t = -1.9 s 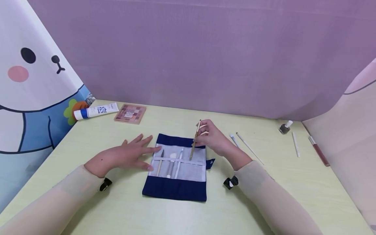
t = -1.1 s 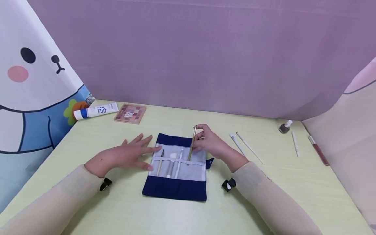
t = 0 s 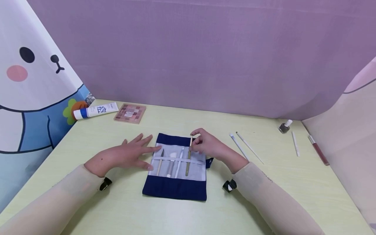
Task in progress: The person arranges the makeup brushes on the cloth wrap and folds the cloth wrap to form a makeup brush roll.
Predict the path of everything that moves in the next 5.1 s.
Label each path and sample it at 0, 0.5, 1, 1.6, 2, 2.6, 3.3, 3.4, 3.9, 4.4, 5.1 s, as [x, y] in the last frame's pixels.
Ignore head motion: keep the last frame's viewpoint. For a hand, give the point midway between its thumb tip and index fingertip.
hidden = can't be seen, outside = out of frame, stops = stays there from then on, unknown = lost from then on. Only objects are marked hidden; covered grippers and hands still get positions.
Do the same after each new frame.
gold makeup brush: [189, 156] [189, 161] [188, 164] stops
right hand: [189, 141] [187, 148] [187, 153] [188, 149] [198, 135] [220, 132] [234, 136] [235, 138] [235, 143] [232, 145] [232, 143]

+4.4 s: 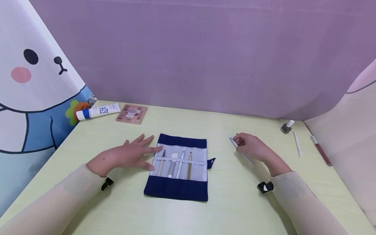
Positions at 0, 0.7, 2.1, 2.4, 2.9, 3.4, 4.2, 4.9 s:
pale blue makeup brush: [241, 150] [238, 150] [218, 133] [211, 131] [199, 139] [197, 144] [197, 151] [195, 162]
right hand: [234, 145] [233, 144] [221, 122] [212, 123] [200, 130] [198, 131] [196, 139] [194, 145]

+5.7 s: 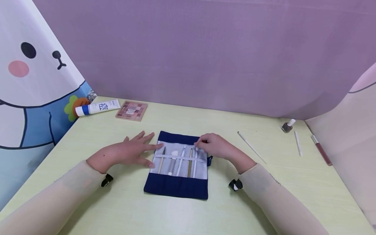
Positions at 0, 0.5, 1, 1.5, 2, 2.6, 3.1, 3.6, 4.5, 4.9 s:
thin white makeup brush with dark tip: [251, 147] [251, 147] [251, 147] [251, 147] [251, 147] [252, 148] [250, 147] [249, 147] [243, 145] [237, 142]
right hand: [195, 146] [202, 140] [222, 130] [241, 129] [246, 138] [246, 141] [244, 141] [242, 142] [237, 135] [232, 131]

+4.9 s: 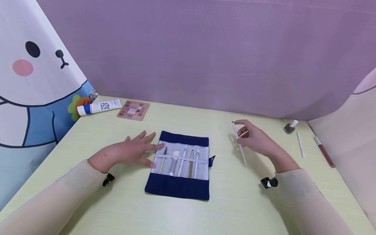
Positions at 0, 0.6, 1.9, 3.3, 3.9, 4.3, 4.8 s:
thin white makeup brush with dark tip: [239, 143] [227, 135] [207, 140] [204, 158] [203, 163] stops
right hand: [234, 131] [226, 121] [208, 128] [203, 145] [203, 151] [203, 146] [206, 141]

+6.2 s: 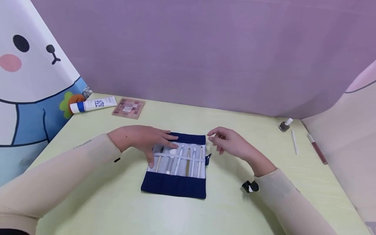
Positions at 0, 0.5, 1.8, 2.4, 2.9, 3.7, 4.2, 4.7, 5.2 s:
navy cloth brush wrap with pale lining: [177, 160] [177, 158] [185, 152] [185, 150] [187, 149] [188, 148] stops
gold makeup brush: [187, 157] [187, 155] [191, 145] [192, 143] [190, 141] [190, 139] [190, 139] [191, 141] [191, 143]
pale blue makeup brush: [192, 156] [191, 153] [195, 141] [194, 139] [192, 137] [191, 136] [191, 136] [191, 138] [191, 140]
thin white makeup brush with dark tip: [198, 155] [197, 151] [197, 136] [195, 135] [193, 133] [190, 131] [190, 131] [190, 133] [190, 134]
right hand: [208, 138] [203, 138] [183, 163] [182, 172] [191, 171] [204, 167] [205, 166] [206, 164] [207, 156]

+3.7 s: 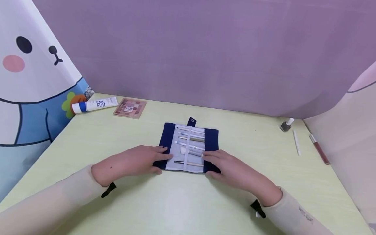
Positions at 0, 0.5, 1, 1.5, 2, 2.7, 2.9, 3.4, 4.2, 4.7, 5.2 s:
left hand: [166, 165] [164, 164] [163, 164] [164, 154] [166, 143] [168, 144] [168, 144] [169, 145] [173, 154] [174, 155] [171, 153]
right hand: [204, 167] [205, 166] [207, 164] [207, 156] [208, 148] [206, 151] [206, 151] [206, 151] [205, 148] [204, 156] [206, 156]

